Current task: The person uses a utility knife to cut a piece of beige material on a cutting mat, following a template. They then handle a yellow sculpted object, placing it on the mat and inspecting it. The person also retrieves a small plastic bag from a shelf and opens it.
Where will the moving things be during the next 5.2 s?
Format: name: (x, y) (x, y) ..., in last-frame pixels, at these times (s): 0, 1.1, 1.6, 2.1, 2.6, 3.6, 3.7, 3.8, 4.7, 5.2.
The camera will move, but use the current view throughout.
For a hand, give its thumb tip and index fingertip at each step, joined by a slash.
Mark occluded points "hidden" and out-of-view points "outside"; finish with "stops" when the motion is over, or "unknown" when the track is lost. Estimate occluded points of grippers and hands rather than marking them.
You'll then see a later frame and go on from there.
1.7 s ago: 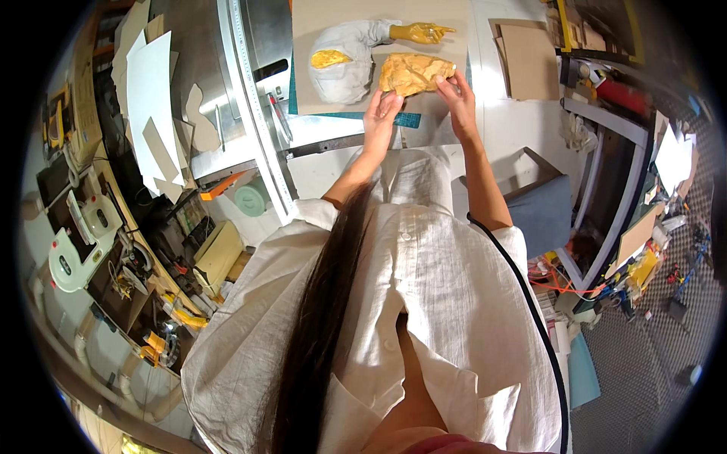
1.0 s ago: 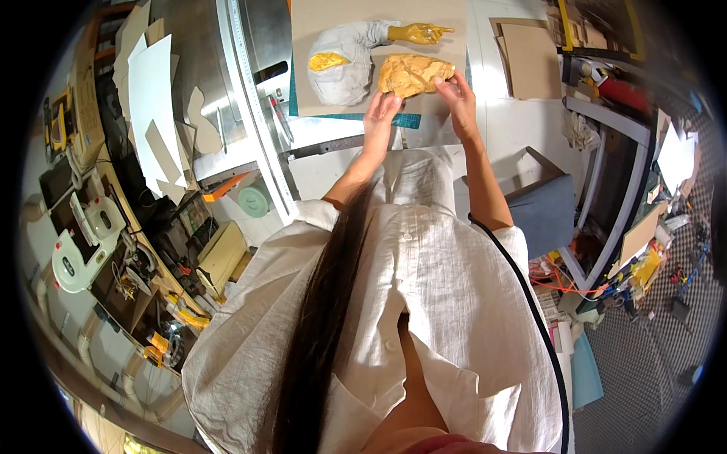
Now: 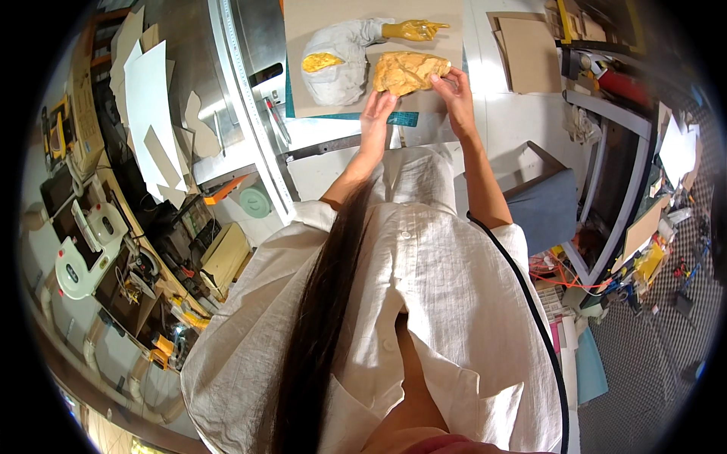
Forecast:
left hand: (393, 98)/(379, 91) (396, 97)/(383, 89) (397, 97)/(383, 89) (398, 98)/(394, 90) stops

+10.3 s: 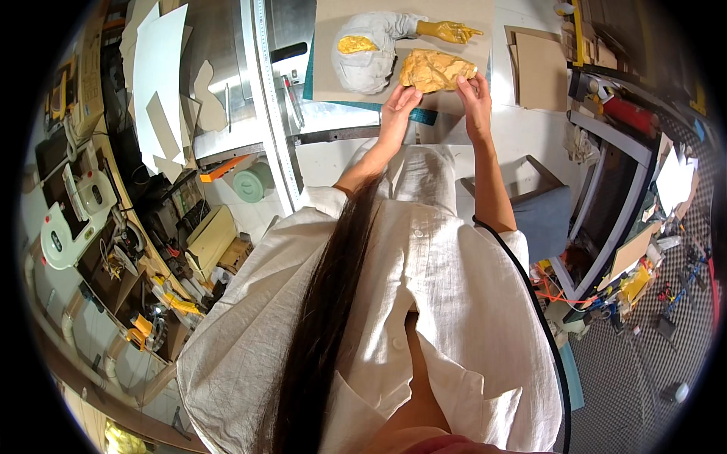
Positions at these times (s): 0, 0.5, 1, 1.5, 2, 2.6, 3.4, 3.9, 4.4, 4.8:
left hand: (420, 93)/(413, 84) (419, 93)/(416, 84) (420, 93)/(416, 88) (421, 93)/(417, 89) (422, 93)/(417, 89) (404, 88)/(411, 86) (414, 89)/(414, 82) (413, 89)/(417, 86) (422, 94)/(419, 89) (421, 93)/(416, 89)

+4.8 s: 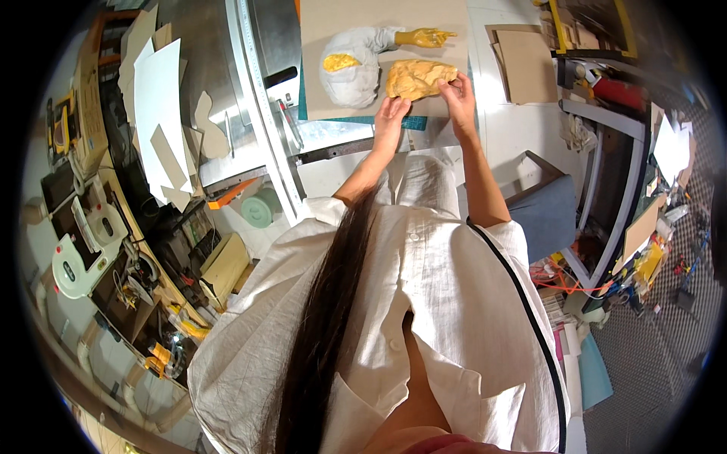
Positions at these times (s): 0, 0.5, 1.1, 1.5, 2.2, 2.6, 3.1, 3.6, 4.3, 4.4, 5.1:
yellow rock-shaped sculpted piece: (419, 79) (417, 79) (405, 71) (379, 64) hidden hidden hidden hidden hidden hidden hidden
left hand: (408, 101)/(404, 98) (402, 94)/(405, 97) (392, 88)/(400, 89) (379, 103)/(378, 107) (566, 120)/(564, 115) (634, 149)/(631, 147) (636, 183)/(634, 182) (619, 247)/(631, 247) (629, 239)/(635, 241) (632, 239)/(636, 240) (640, 236)/(643, 235)
right hand: (441, 83)/(452, 72) (435, 81)/(451, 71) (421, 77)/(443, 65) (536, 139)/(530, 126) (596, 219)/(590, 217) (607, 246)/(605, 244) (623, 262)/(624, 268) (624, 257)/(623, 263) (622, 257)/(619, 261) (626, 269)/(624, 274) (617, 268)/(617, 279)

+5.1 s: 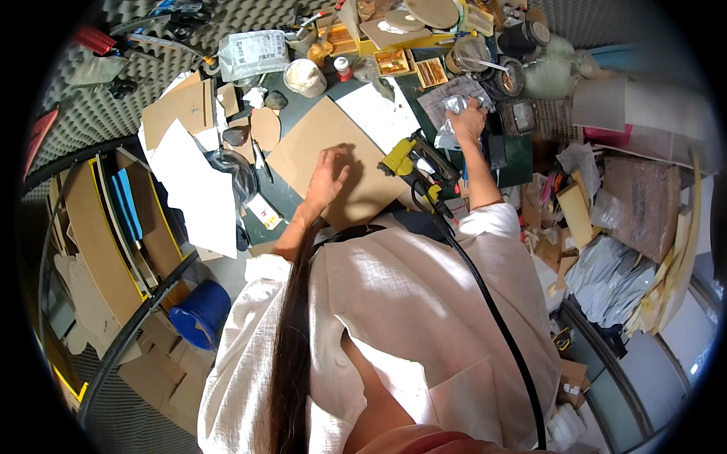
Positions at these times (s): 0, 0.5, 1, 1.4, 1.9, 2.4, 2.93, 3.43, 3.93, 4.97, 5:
small silver and blue plastic bag: (460, 118) (404, 119) (362, 152) (354, 166) (334, 158) (319, 159) (306, 163) (314, 182) (313, 184) (346, 181) (347, 179)
left hand: (347, 169)/(343, 152) (384, 145)/(382, 124) (359, 152)/(359, 152) (351, 165)/(351, 166) (312, 148)/(307, 145) (296, 159)/(293, 155) (297, 183)/(288, 155) (312, 189)/(303, 172) (315, 194)/(311, 180) (320, 202)/(315, 190) (323, 204)/(318, 189)
right hand: (448, 113)/(473, 99) (428, 94)/(422, 98) (375, 141)/(367, 150) (356, 158)/(361, 164) (355, 163)/(363, 168) (359, 114)/(319, 131) (334, 121)/(323, 130) (333, 171)/(335, 159) (334, 177)/(337, 163) (359, 142)/(358, 154) (360, 139)/(358, 153)

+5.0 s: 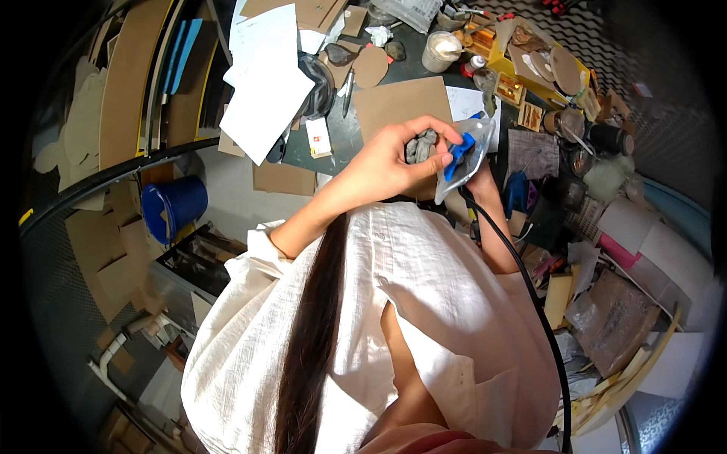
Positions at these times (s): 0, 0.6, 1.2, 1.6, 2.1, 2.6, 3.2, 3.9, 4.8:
small silver and blue plastic bag: (467, 154) (466, 144) (427, 135) (412, 148) (415, 148) (417, 137) (473, 100) hidden hidden
lump of grey clay: (420, 146) (434, 174) hidden hidden hidden hidden (239, 237) hidden (253, 354)
left hand: (454, 159)/(453, 145) (444, 171)/(448, 163) (401, 153)/(395, 148) (393, 163)/(397, 148) (401, 164)/(402, 154) (403, 155)/(407, 152) (248, 232)/(249, 229) (251, 345)/(254, 342) (253, 351)/(248, 353)
right hand: (463, 130)/(452, 140) (476, 124)/(454, 135) (449, 125)/(438, 138) (424, 140)/(422, 134) (416, 154)/(418, 145) (427, 136)/(426, 138) (475, 105)/(500, 108) (223, 252)/(221, 245) (238, 330)/(239, 315)

